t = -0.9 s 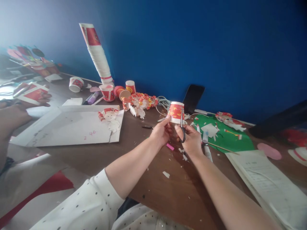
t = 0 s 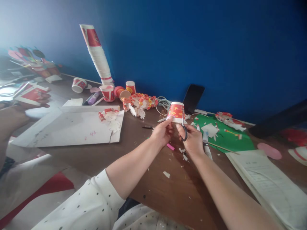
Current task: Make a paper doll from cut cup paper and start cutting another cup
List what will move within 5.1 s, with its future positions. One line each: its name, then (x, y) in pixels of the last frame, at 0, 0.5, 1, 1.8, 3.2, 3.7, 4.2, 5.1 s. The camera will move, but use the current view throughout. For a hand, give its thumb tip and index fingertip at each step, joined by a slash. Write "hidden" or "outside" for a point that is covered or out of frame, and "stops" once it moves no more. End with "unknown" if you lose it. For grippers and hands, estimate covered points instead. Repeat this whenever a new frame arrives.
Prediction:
red and white paper cup: (177, 112) (172, 108) (171, 108) (172, 107) (176, 110) (176, 110) (178, 112) (178, 112)
black-handled scissors: (184, 125) (178, 130) (175, 133) (176, 132) (179, 129) (180, 129) (182, 128) (182, 127)
right hand: (177, 125)/(177, 127) (170, 130)/(171, 128) (168, 132)/(169, 130) (169, 132)/(170, 130) (172, 130)/(172, 128) (173, 130)/(172, 129) (174, 129)/(174, 126) (174, 128)/(174, 127)

